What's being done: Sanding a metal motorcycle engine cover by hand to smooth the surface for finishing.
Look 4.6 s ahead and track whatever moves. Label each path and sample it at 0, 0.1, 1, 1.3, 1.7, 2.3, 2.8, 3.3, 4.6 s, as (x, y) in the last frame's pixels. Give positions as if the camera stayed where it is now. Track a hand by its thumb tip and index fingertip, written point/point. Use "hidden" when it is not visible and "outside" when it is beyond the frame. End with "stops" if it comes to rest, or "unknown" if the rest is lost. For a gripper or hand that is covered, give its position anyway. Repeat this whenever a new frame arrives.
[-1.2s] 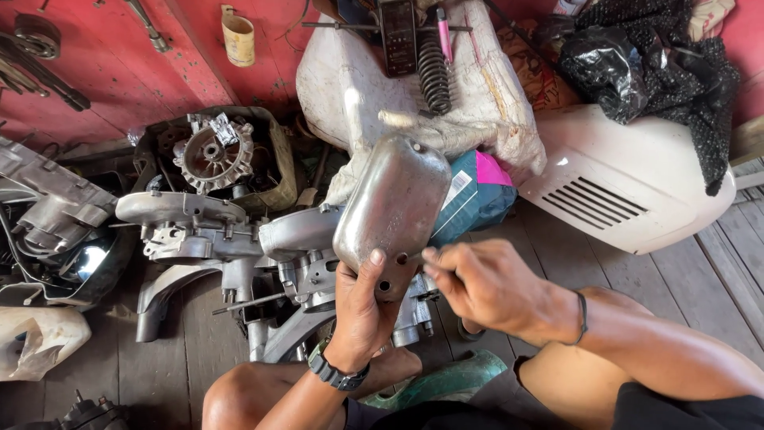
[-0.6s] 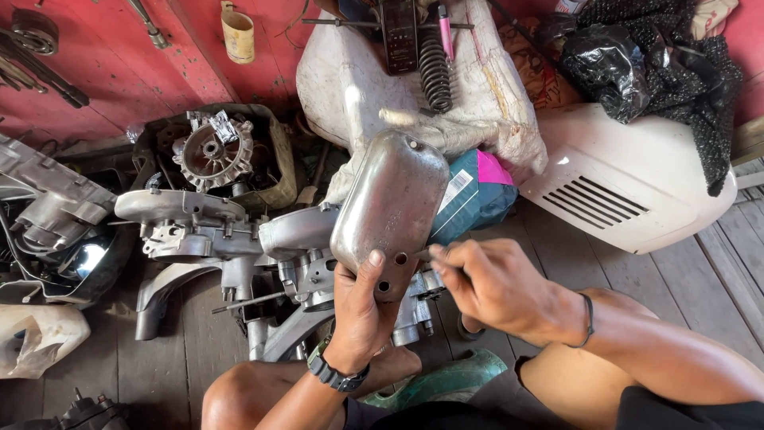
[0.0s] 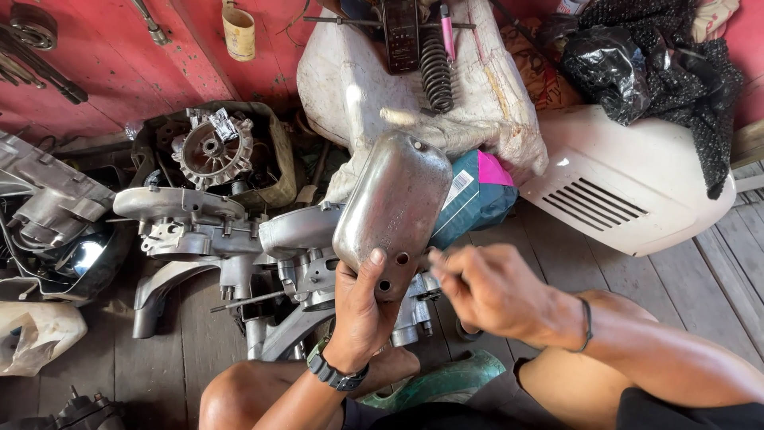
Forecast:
small thin sanding strip: (425, 262) (415, 281) (423, 251) (421, 254) (420, 263) (423, 263) (413, 274) (411, 281) (419, 248)
left hand: (376, 256)/(383, 226) (380, 257)/(385, 220) (372, 255)/(377, 227) (370, 252)/(377, 219) (368, 255)/(376, 231) (372, 256)/(380, 223) (372, 255)/(383, 222) (373, 251)/(376, 225) (359, 241)/(359, 241)
right hand: (435, 276)/(451, 270) (429, 296)/(442, 288) (432, 278)/(445, 274) (432, 267)/(448, 266) (434, 274)/(446, 270) (431, 280)/(446, 281) (434, 283)/(438, 277) (432, 285)/(439, 286) (427, 261)/(432, 267)

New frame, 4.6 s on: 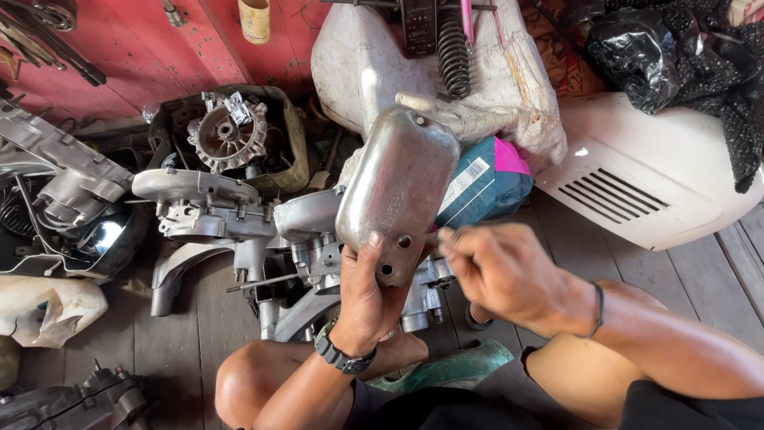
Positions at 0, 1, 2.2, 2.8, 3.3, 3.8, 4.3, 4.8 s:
shiny metal engine cover with two holes: (398, 191) (402, 196) (405, 198) (406, 196) (410, 197) (412, 197) (425, 204) (424, 205)
small thin sanding strip: (434, 236) (419, 269) (431, 251) (447, 229) (438, 251) (460, 221) (450, 229) (452, 228)
left hand: (373, 229)/(372, 228) (373, 229)/(370, 231) (379, 235)/(379, 230) (380, 233)/(381, 231) (383, 236)/(388, 233) (389, 244)/(391, 235) (402, 254)/(401, 246) (404, 250)/(401, 243)
right hand: (442, 250)/(447, 256) (436, 273)/(436, 271) (441, 263)/(446, 268) (452, 247)/(460, 249) (451, 256)/(453, 250) (461, 237)/(471, 226) (459, 244)/(462, 238) (458, 247)/(463, 241)

